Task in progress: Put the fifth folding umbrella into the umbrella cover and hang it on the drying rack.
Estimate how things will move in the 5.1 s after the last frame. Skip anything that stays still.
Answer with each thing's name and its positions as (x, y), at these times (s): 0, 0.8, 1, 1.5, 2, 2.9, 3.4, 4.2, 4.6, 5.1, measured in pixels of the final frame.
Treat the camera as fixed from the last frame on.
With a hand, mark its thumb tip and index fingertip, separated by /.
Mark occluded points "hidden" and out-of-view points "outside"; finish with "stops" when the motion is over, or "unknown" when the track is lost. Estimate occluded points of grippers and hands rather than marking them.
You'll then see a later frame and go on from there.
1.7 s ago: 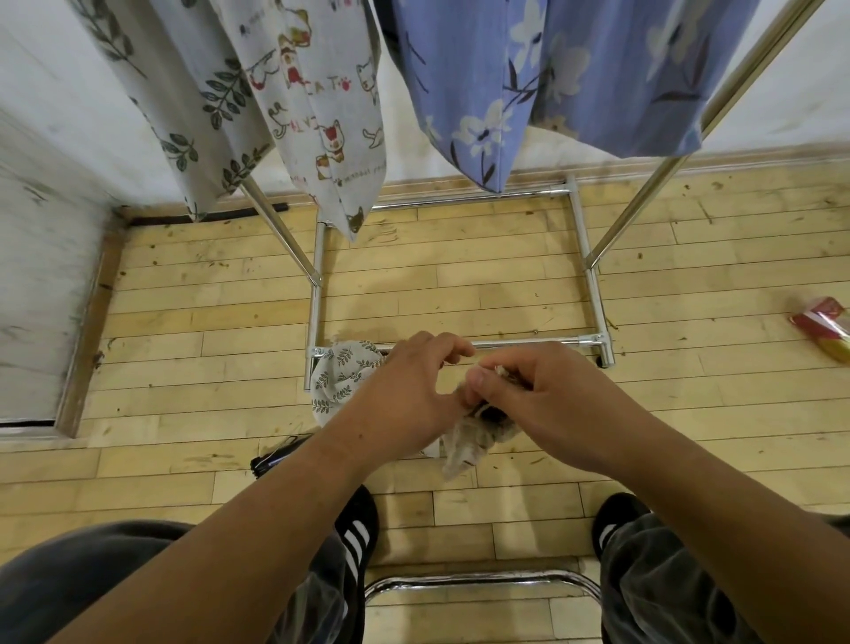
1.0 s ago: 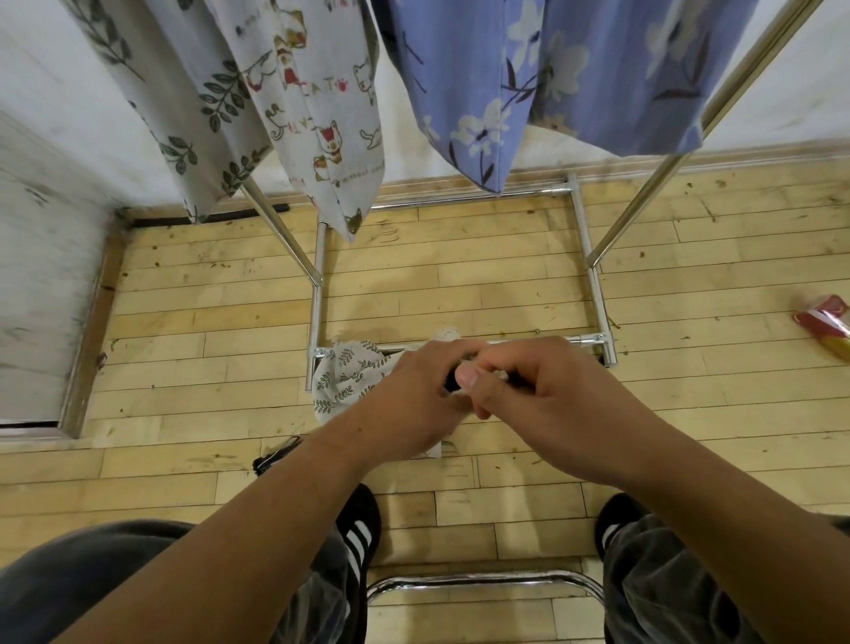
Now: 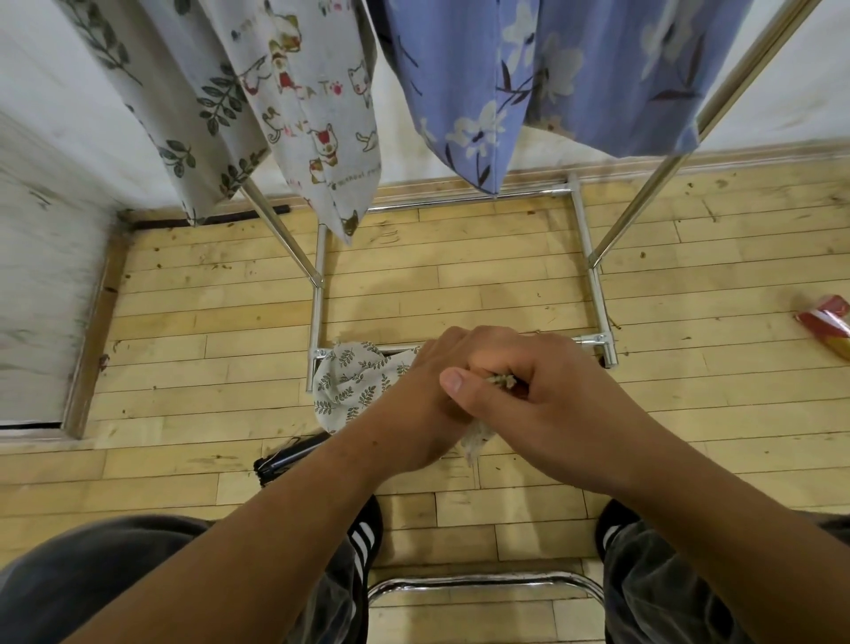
cat-print drawstring bag with black item inside: (478, 432) (487, 425) (489, 404) (497, 407) (476, 372) (505, 425) (574, 407) outside hidden hidden
left hand: (476, 380)/(494, 400) (499, 372)/(506, 368) (503, 377)/(503, 391) (505, 365)/(523, 326) (512, 388)/(506, 405) (531, 356)/(548, 367) (655, 335)/(651, 358) unknown
right hand: (449, 371)/(487, 412) (477, 334)/(481, 387) (470, 337)/(479, 395) (498, 314)/(490, 373) (482, 325)/(469, 372) (520, 329)/(528, 382) (641, 323)/(644, 365) unknown

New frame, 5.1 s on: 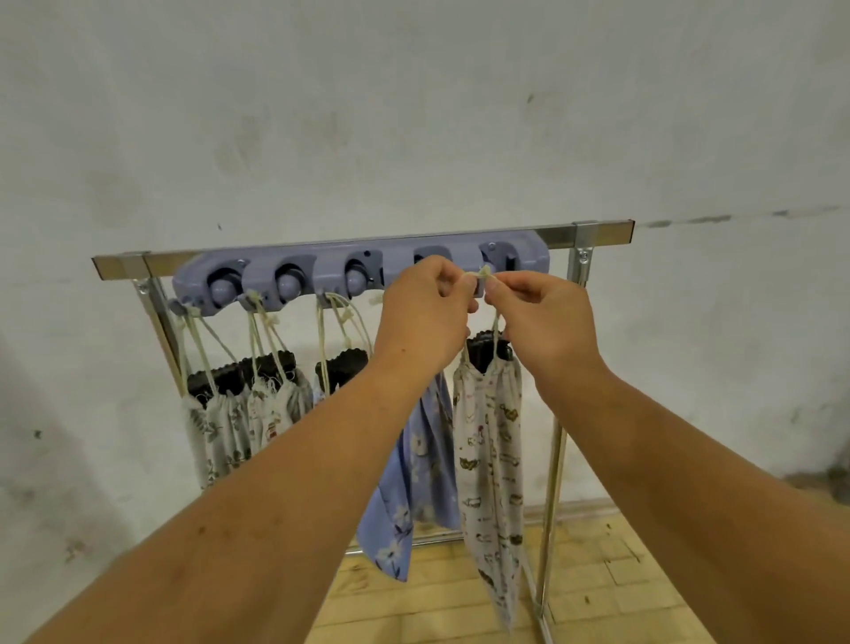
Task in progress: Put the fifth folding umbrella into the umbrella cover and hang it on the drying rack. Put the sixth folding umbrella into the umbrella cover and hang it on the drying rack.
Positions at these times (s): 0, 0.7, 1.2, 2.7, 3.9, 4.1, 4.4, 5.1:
cat-print drawstring bag with black item inside: (489, 465) (478, 476) (484, 505) stops
left hand: (467, 272)/(469, 282) (466, 304)/(474, 312) (419, 385)/(426, 380) outside outside outside outside outside
right hand: (493, 276)/(488, 271) (478, 310)/(476, 299) (454, 395)/(449, 395) outside outside outside outside outside

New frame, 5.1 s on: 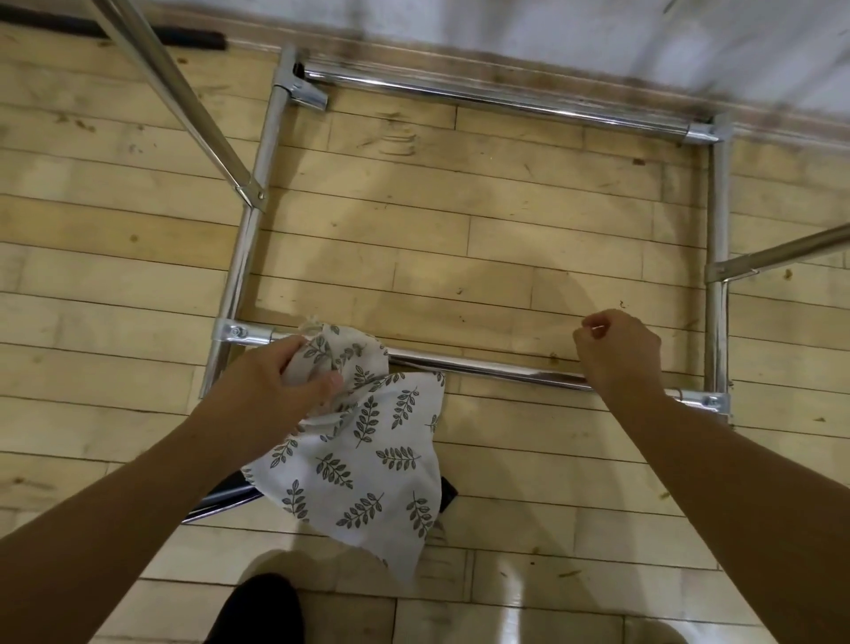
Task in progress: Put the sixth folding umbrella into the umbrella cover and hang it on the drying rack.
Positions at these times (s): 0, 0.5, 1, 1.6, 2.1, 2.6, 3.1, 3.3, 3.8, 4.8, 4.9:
white leaf-print drawstring bag: (356, 446) outside hidden hidden hidden hidden hidden hidden hidden hidden hidden
left hand: (343, 374)/(338, 372) (400, 415)/(404, 410) unknown
right hand: (582, 327)/(583, 324) (521, 364)/(509, 365) unknown

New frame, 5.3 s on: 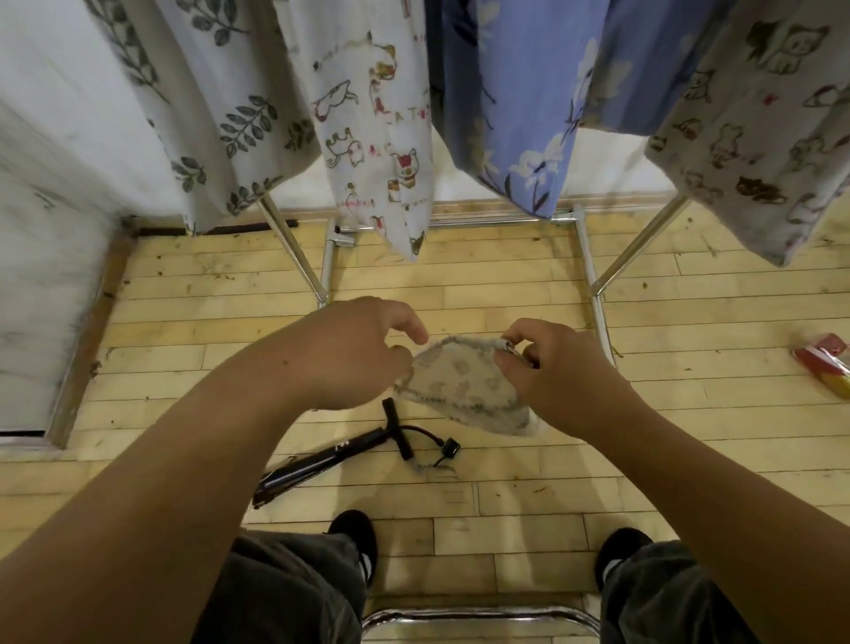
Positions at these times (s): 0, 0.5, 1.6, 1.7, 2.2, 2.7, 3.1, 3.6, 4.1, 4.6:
white leaf-print drawstring bag: (465, 385) (438, 389) (407, 382) (411, 382) (419, 385) (438, 391) (462, 376) (521, 389) (569, 456) (640, 602)
black hand pump with T-handle (the 'umbrella'): (339, 454) (339, 454) (324, 458) (324, 458) (323, 461) (319, 449) (303, 404) (262, 359) (273, 462) (291, 481)
left hand: (411, 340)/(437, 328) (367, 363)/(378, 361) (355, 463)/(355, 430) (350, 463)/(351, 433) (338, 465)/(331, 442) (343, 454)/(336, 438) (325, 412)/(314, 395) (303, 366)/(297, 344) (325, 434)/(316, 393) (333, 467)/(325, 417)
right hand: (496, 348)/(496, 349) (464, 360)/(466, 364) (423, 384)/(429, 387) (427, 384)/(432, 389) (441, 387)/(445, 393) (466, 391)/(470, 395) (491, 366)/(495, 381) (591, 367)/(572, 366) (657, 472)/(654, 492) (756, 537)/(721, 527)

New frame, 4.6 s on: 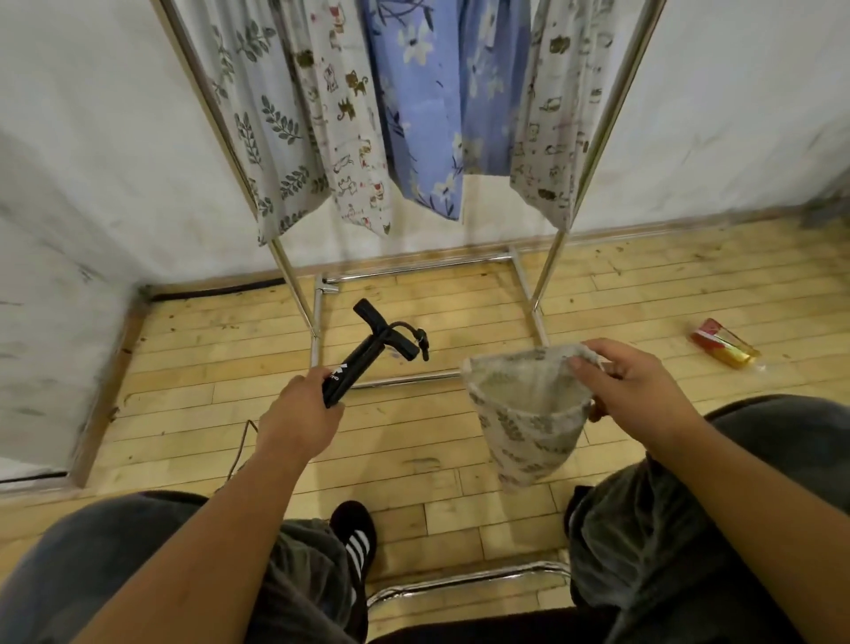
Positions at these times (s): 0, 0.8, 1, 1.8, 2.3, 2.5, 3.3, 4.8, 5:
white leaf-print drawstring bag: (529, 412) (520, 429) (531, 431) (533, 427) (524, 424) (523, 419) (517, 386) (541, 411) (534, 401)
black hand pump with T-handle (the 'umbrella'): (316, 401) (343, 415) (358, 421) (365, 413) (364, 414) (367, 412) (375, 449) (432, 476) (433, 469)
left hand: (342, 400)/(334, 370) (383, 424)/(388, 382) (395, 434)/(401, 393) (384, 433)/(395, 391) (401, 416)/(411, 379) (400, 414)/(409, 383) (409, 423)/(415, 414) (463, 432)/(469, 429) (463, 428)/(471, 417)
right hand: (573, 356)/(559, 358) (553, 377)/(540, 371) (561, 376)/(548, 371) (564, 374)/(547, 365) (556, 368)/(532, 357) (555, 365)/(531, 355) (546, 369)/(530, 350) (567, 348)/(561, 376) (557, 359)/(558, 387)

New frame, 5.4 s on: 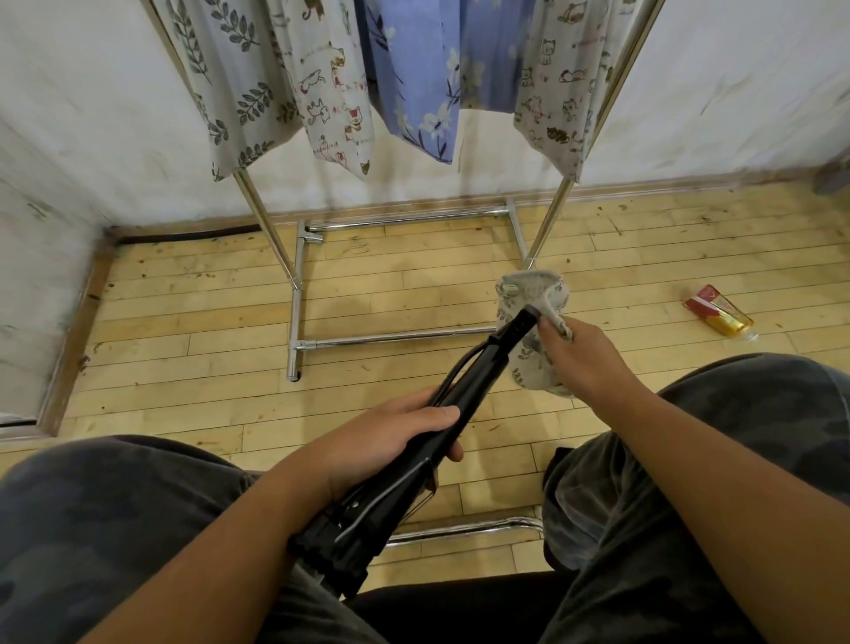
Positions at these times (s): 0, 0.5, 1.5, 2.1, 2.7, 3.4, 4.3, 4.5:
white leaf-print drawstring bag: (534, 335) (519, 360) (469, 349) (430, 374) (448, 383) (439, 381) (424, 357) (413, 367)
black hand pump with T-handle (the 'umbrella'): (422, 449) (410, 447) (487, 443) (523, 415) (531, 431) stops
left hand: (457, 409)/(472, 397) (461, 421)/(457, 347) (521, 437)/(499, 339) (440, 334)/(433, 320) (445, 339)/(467, 324) (409, 354)/(402, 383) (383, 333)/(375, 335) (377, 323)/(366, 305)
right hand: (545, 315)/(528, 337) (534, 318)/(522, 335) (454, 352)/(463, 337) (475, 353)/(459, 330) (457, 339)/(452, 326) (449, 352)/(443, 333) (453, 344)/(439, 327) (453, 344)/(440, 324)

